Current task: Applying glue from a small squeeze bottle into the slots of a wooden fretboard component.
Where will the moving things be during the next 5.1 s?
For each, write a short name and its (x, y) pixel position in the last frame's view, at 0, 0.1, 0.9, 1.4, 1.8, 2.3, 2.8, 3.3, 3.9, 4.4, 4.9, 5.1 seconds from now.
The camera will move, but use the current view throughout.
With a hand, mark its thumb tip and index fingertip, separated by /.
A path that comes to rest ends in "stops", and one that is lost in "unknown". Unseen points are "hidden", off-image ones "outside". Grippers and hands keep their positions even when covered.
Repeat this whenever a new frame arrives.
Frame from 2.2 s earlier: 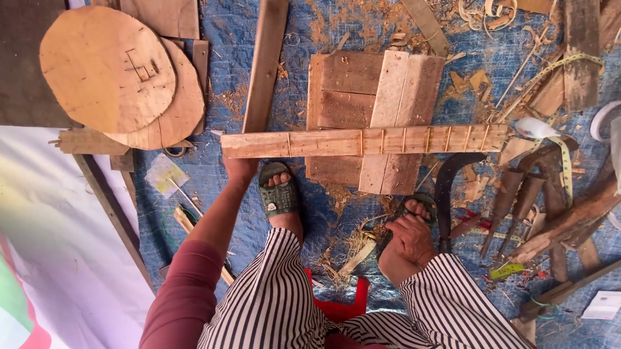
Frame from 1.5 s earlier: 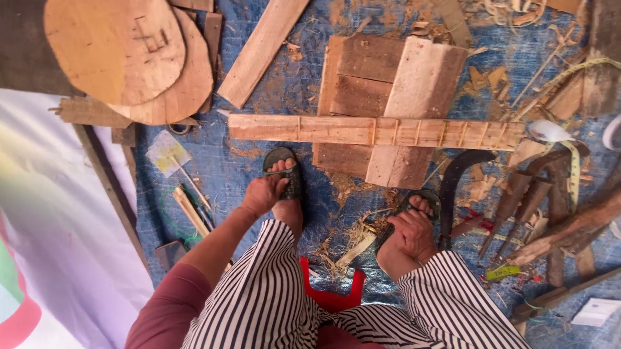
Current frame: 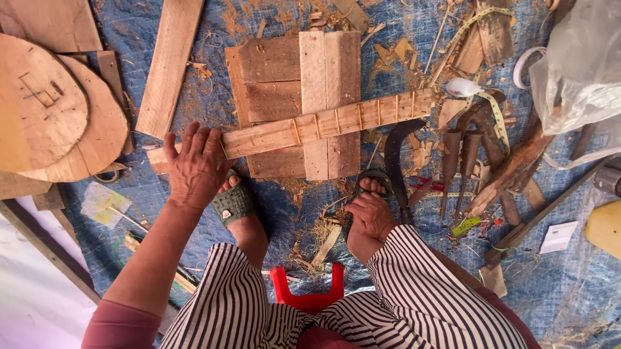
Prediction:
long wooden fretboard with frets: (289, 132) (289, 132) (289, 132) (289, 132) (289, 132) (285, 138) (275, 139) (273, 138) (276, 138) (275, 138) (261, 143) (260, 138)
left hand: (232, 159)/(219, 129) (233, 164)/(213, 120) (247, 159)/(235, 121) (244, 223)/(245, 219) (173, 189)/(169, 179) (152, 182)/(148, 164) (148, 171)/(157, 167) (137, 172)/(154, 168) (140, 174)/(155, 171) (142, 174)/(155, 171) (126, 175)/(139, 169) (125, 175)/(138, 169)
right hand: (356, 212)/(349, 212) (356, 212)/(347, 212) (355, 211)/(347, 213) (378, 178)/(368, 179) (373, 133)/(364, 128) (385, 129)/(372, 122) (393, 132)/(379, 120) (368, 132)/(353, 122) (345, 136)/(331, 127) (329, 140)/(316, 133) (399, 132)/(394, 115) (407, 134)/(395, 123)

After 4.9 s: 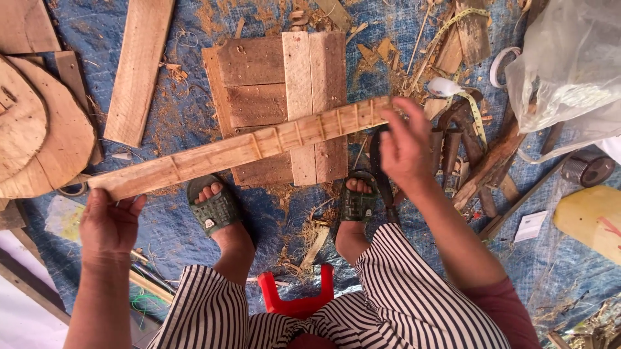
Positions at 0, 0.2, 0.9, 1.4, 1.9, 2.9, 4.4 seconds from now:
right hand: (386, 128)/(380, 110) (393, 128)/(381, 118) (366, 121)/(353, 110) (364, 126)/(361, 105) (350, 128)/(349, 98) (384, 105)/(378, 89) (378, 130)/(369, 104)

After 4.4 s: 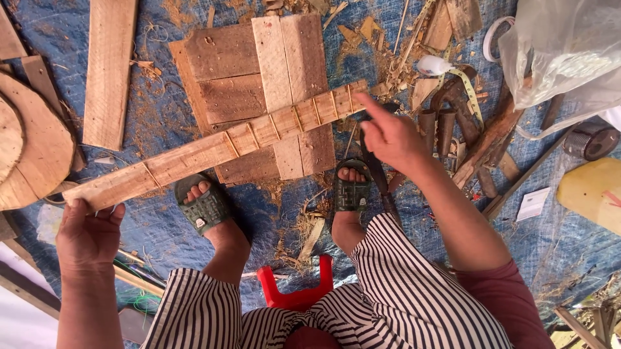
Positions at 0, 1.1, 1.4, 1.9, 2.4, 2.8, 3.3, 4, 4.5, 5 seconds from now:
long wooden fretboard with frets: (217, 147) (223, 143) (226, 140) (226, 140) (226, 140) (226, 140) (224, 141) (223, 140) (230, 136) (224, 140)
left hand: (76, 198)/(86, 189) (75, 197)/(86, 190) (126, 210)/(132, 204) (217, 226)/(197, 199) (213, 225)/(198, 199) (229, 229)/(226, 200) (64, 197)/(92, 179) (14, 187)/(57, 179) (48, 178)/(77, 170) (61, 178)/(79, 165)
right hand: (364, 121)/(353, 95) (379, 114)/(385, 87) (395, 121)/(388, 116) (333, 201)/(327, 201) (334, 202)/(331, 203) (334, 199)/(323, 200) (381, 99)/(372, 83) (381, 96)/(372, 77) (393, 86)/(391, 64) (342, 119)/(341, 87)

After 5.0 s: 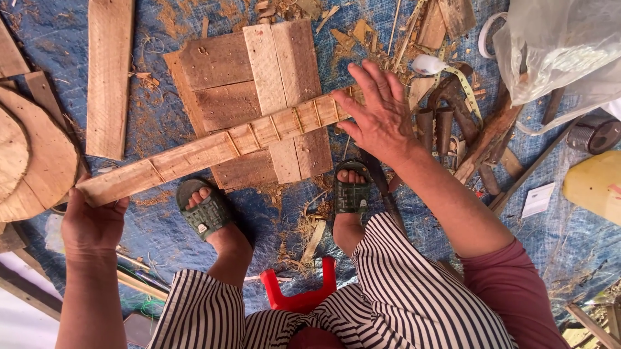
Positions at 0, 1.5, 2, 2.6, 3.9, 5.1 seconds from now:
long wooden fretboard with frets: (223, 146) (231, 142) (236, 139) stops
left hand: (72, 186)/(88, 174) (69, 193)/(102, 177) (228, 225)/(210, 200) (222, 228)/(204, 201) (212, 231)/(208, 218) (212, 222)/(216, 232)
right hand: (341, 123)/(337, 91) (335, 186)/(323, 190) (338, 208)/(326, 203) (335, 207)/(329, 205) (338, 199)/(327, 201) (338, 200)/(327, 202)

